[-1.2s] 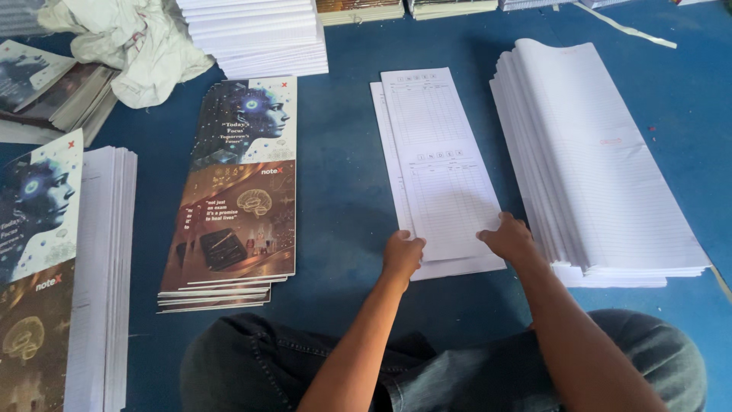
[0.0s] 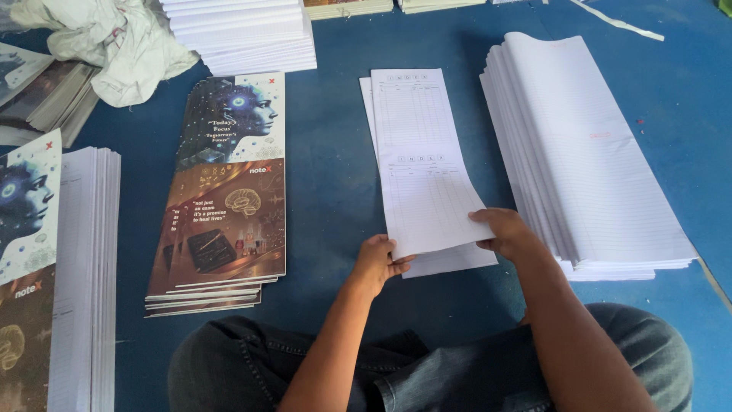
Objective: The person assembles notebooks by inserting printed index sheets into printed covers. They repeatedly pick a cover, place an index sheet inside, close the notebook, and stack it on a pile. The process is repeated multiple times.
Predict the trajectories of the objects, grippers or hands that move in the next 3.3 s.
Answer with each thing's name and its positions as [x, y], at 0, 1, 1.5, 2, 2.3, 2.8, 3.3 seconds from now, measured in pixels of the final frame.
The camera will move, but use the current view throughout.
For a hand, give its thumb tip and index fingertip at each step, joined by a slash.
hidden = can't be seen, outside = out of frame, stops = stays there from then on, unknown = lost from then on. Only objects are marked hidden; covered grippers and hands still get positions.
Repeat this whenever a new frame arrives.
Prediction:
folded white index sheets: [426, 162] [421, 163] [421, 164] [420, 166] [419, 166] [422, 168] [401, 169]
left hand: [390, 239]/[400, 240] [431, 202]/[429, 213] [421, 208]/[420, 217] [414, 210]/[412, 212] [412, 209]/[410, 212] [393, 206]/[397, 209] [329, 208]/[336, 213]
right hand: [472, 213]/[475, 216] [417, 229]/[416, 214] [415, 237]/[428, 208] [423, 224]/[437, 203] [427, 217]/[442, 202] [456, 208]/[472, 209] [462, 220]/[461, 218]

